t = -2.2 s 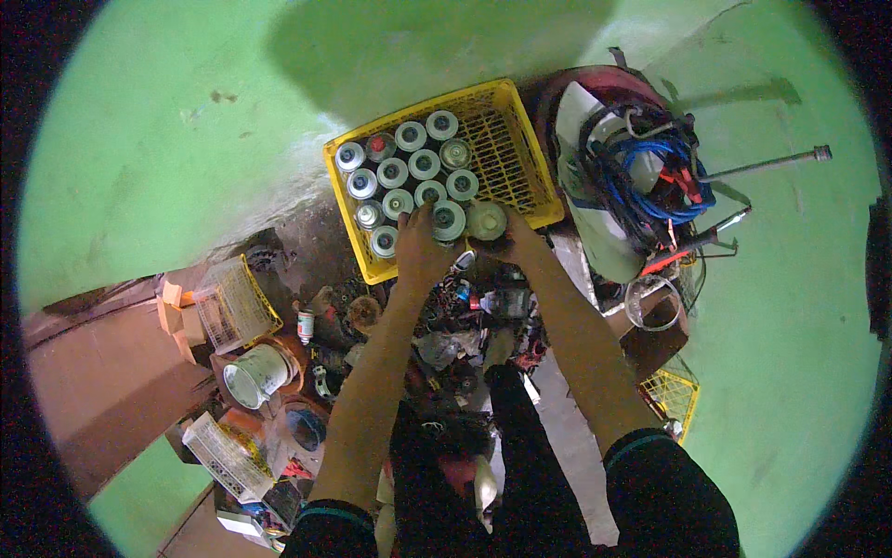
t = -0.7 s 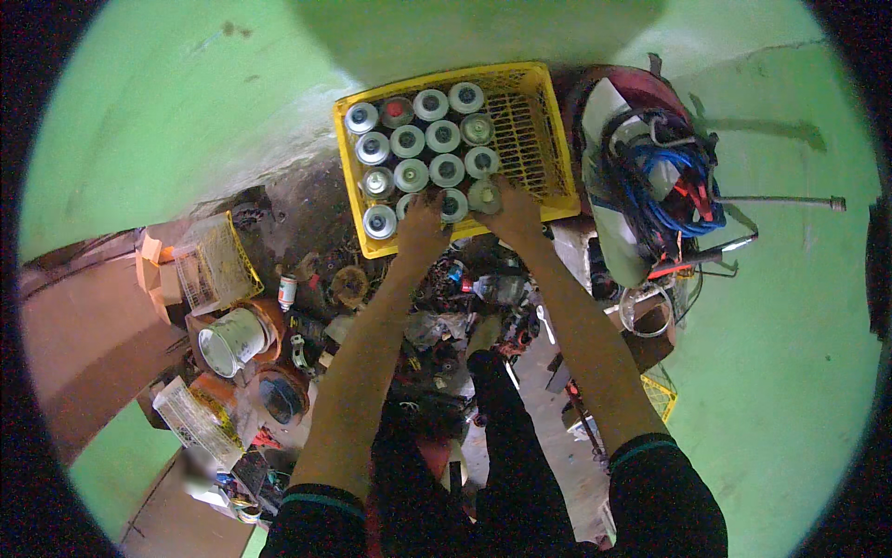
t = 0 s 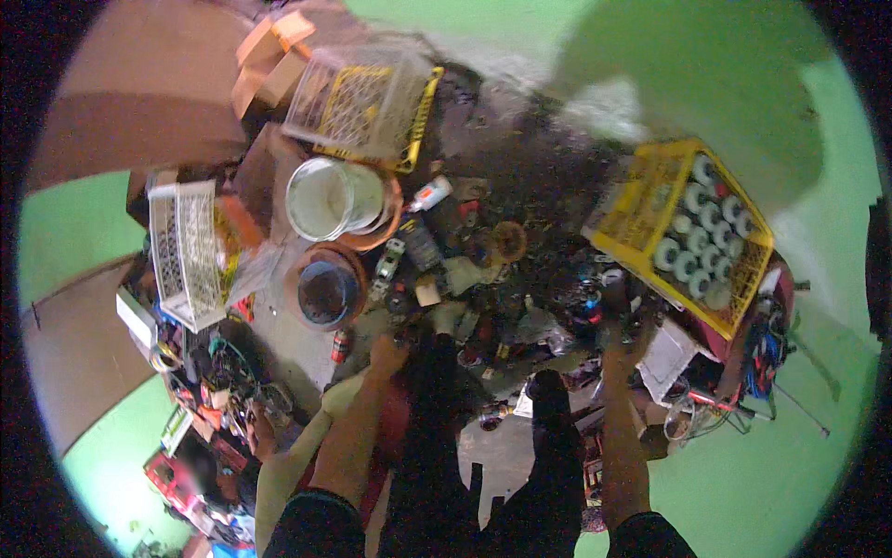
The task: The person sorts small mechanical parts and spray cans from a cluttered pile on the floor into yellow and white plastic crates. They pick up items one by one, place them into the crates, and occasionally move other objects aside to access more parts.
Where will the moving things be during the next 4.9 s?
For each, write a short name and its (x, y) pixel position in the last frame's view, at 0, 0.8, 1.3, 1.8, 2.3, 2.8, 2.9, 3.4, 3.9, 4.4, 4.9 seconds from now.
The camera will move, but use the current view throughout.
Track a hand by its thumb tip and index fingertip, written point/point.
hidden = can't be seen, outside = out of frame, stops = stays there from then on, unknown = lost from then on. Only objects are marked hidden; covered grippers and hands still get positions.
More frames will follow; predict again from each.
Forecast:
white spray can with red label: (431, 194) (440, 212) (510, 325) (540, 379) (517, 349) (465, 342) (477, 370) (528, 429) (760, 307) (748, 227) hidden
left hand: (411, 340)/(401, 329) (403, 369)/(398, 365) (433, 341)/(432, 323) (511, 393)/(525, 358) (497, 364)/(498, 325) (452, 355)/(454, 315) (462, 384)/(468, 344) (490, 431)/(513, 398) (468, 349)/(463, 335) (460, 391)/(453, 384) (432, 383)/(425, 379)
right hand: (629, 311)/(650, 299) (452, 220)/(438, 197) (496, 342)/(526, 319) (513, 394)/(542, 370) (521, 443)/(535, 437) (460, 447)/(478, 435) (465, 447)/(489, 430) (499, 446)/(533, 417) (733, 301)/(755, 298) (733, 225)/(746, 217) (737, 276)/(746, 265)

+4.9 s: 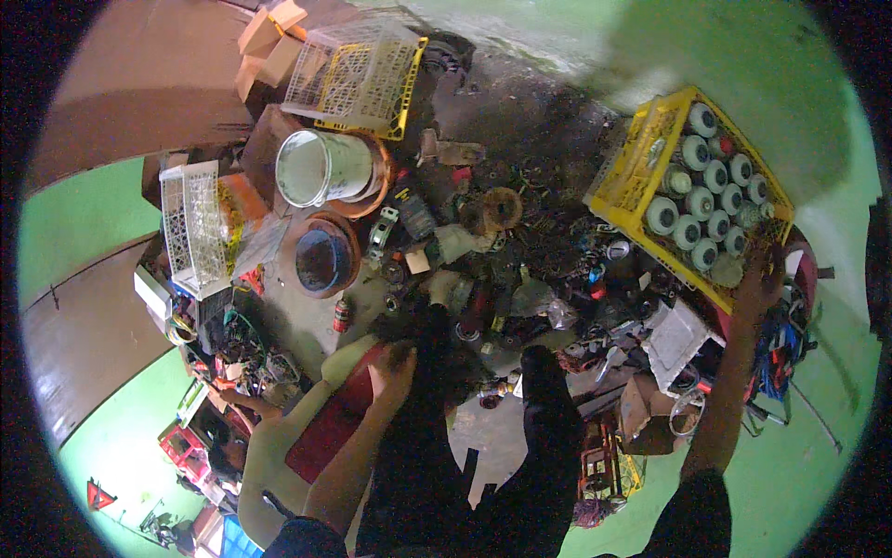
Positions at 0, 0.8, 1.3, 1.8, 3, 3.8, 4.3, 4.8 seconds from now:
silver metal clutch bell: (382, 232) (382, 232) (382, 232) (384, 224) (524, 441) (556, 396) (558, 359) (530, 330)
left hand: (412, 353)/(406, 349) (506, 324)/(521, 307) (459, 379)/(472, 371) (394, 229)/(382, 209) (508, 428)/(521, 411) (521, 392)/(530, 373) (444, 331)/(447, 319) (463, 347)/(472, 325)
right hand: (755, 262)/(765, 250) (545, 376)/(564, 371) (509, 420)/(522, 425) (525, 437)/(540, 441) (524, 462)/(554, 434) (554, 409)/(560, 395) (564, 368)/(568, 353) (538, 331)/(538, 322)

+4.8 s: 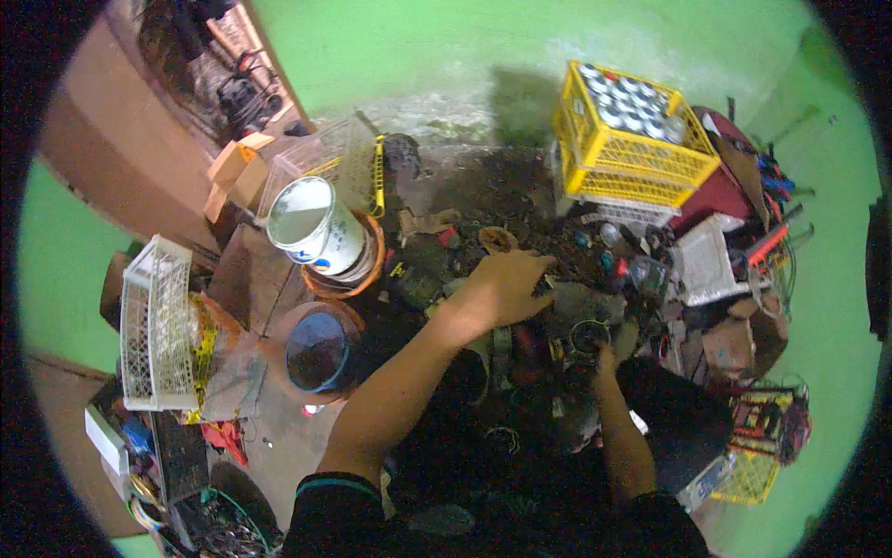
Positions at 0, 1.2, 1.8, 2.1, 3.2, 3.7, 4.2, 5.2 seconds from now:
translucent white plastic crate: (323, 165) (406, 120) (467, 162) (471, 164) (472, 163) (472, 163) (488, 167) (487, 169)
left hand: (551, 294)/(544, 266) (418, 161)/(411, 151) (533, 218)/(530, 205) (484, 197)/(477, 166) (439, 191)/(439, 176) (446, 202)/(444, 184) (469, 203)/(476, 194) (446, 251)/(440, 245)
right hand: (597, 333)/(590, 330) (583, 357)/(590, 343) (535, 184)/(536, 181) (543, 153)/(550, 147) (495, 220)/(500, 202) (505, 237)/(508, 224) (507, 255)/(508, 240) (531, 265)/(534, 256)

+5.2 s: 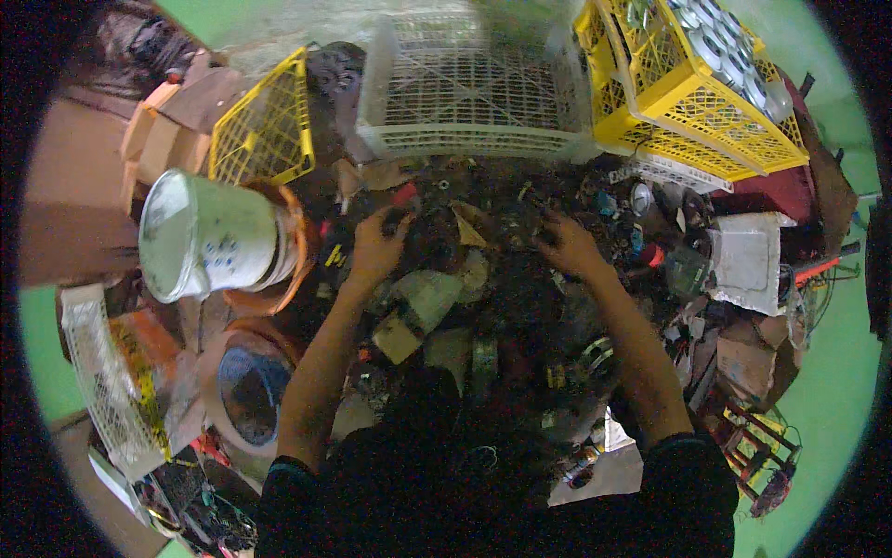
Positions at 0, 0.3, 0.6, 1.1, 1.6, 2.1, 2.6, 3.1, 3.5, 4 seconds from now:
black round mechanical part: hidden hidden hidden hidden hidden hidden (360, 351) (359, 357) (358, 363) (356, 372)
dark bottle with orange cap: hidden hidden (368, 375) (371, 358) (381, 338) (382, 346) (383, 354) (385, 365) stops
left hand: (407, 225)/(399, 211) (351, 315)/(337, 300) (383, 395)/(364, 377) (391, 382)/(359, 363) (390, 368)/(354, 339) (359, 395)/(364, 361) (381, 368)/(354, 337) (392, 369)/(362, 337) (393, 362)/(356, 332) (383, 398)/(330, 347)
right hand: (534, 243)/(538, 226) (541, 314)/(545, 299) (553, 358)/(554, 339) (680, 459)/(685, 438) (676, 465)/(684, 447) (667, 479)/(679, 463) (678, 488)/(692, 474) (679, 478)/(690, 462) (673, 477)/(683, 465) (637, 482)/(654, 461)

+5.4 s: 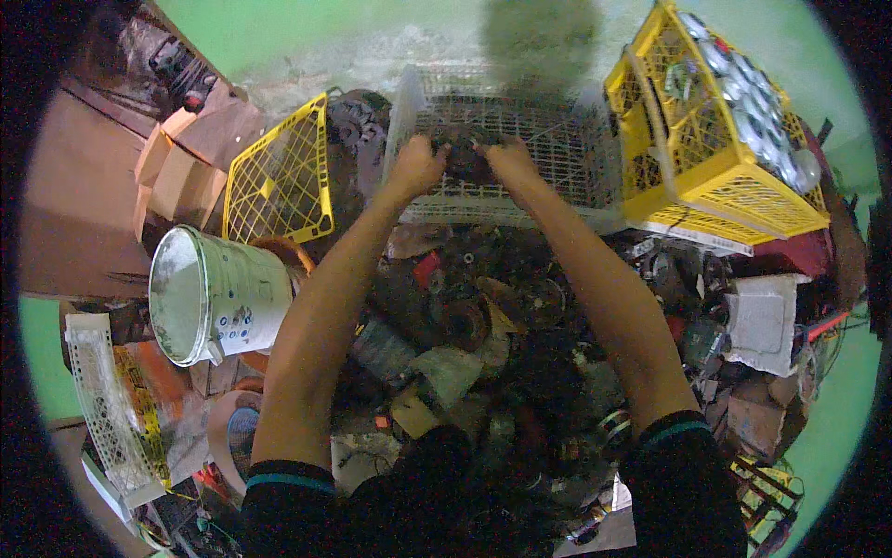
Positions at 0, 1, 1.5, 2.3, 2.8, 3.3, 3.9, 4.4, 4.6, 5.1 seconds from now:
black round mechanical part: (464, 159) (421, 184) (421, 184) (421, 184) hidden hidden hidden hidden hidden hidden
black round mechanical part: hidden (376, 391) (368, 407) (487, 267) (431, 162) (445, 181) (424, 181) stops
dark metal disc with center hole: (468, 258) (468, 258) (468, 258) (468, 258) (468, 258) (468, 258) (469, 259) (467, 307) (474, 311) (466, 343)
left hand: (447, 147)/(436, 150) (387, 396)/(359, 378) (393, 420)/(341, 390) (462, 288)/(446, 264) (407, 160)/(395, 157) (418, 191)/(418, 180) (453, 274)/(440, 253) (435, 316)/(438, 307) (439, 325)/(441, 318) (449, 348)/(439, 324)
right hand: (474, 153)/(489, 146) (603, 348)/(608, 334) (527, 392)/(528, 375) (506, 260)/(506, 254) (442, 164)/(451, 156) (460, 182)/(460, 173) (482, 270)/(496, 238) (501, 319)/(499, 302) (504, 325)/(501, 308) (488, 345)/(494, 319)

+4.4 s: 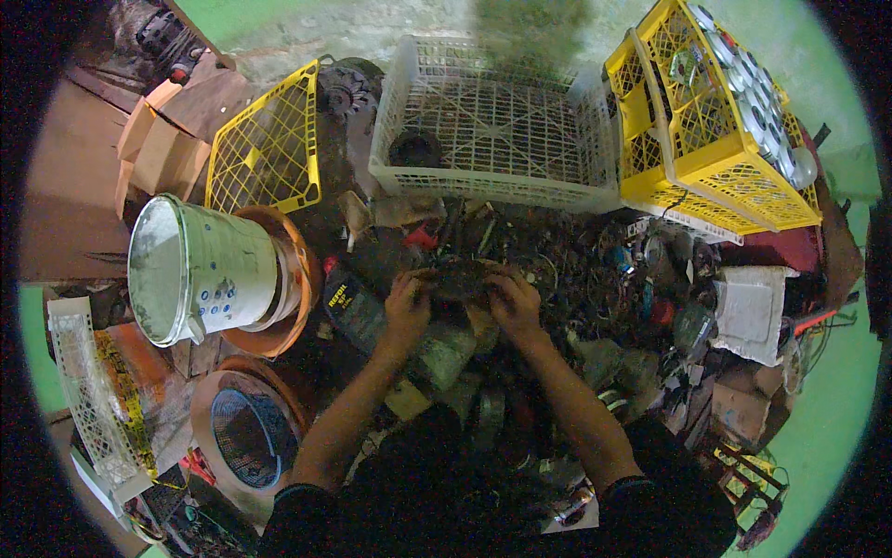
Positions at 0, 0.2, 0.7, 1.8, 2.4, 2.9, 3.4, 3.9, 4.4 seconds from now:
dark metal disc with center hole: (459, 280) (466, 284) (457, 318) (409, 261) (438, 287) (721, 545) (684, 489) (735, 467) (717, 469)
left hand: (425, 289)/(428, 280) (429, 298)/(431, 291) (439, 323)/(428, 297) (428, 320)/(416, 296) (435, 292)/(442, 277) (716, 510)/(751, 461) (656, 439)/(678, 420) (706, 461)/(699, 395) (708, 451)/(703, 402)
right hand: (493, 293)/(491, 275) (496, 299)/(494, 282) (479, 320)/(485, 293) (607, 378)/(620, 353) (709, 504)/(728, 484) outside/(781, 516) (702, 452)/(715, 411) (746, 428)/(756, 385) (718, 442)/(735, 398)

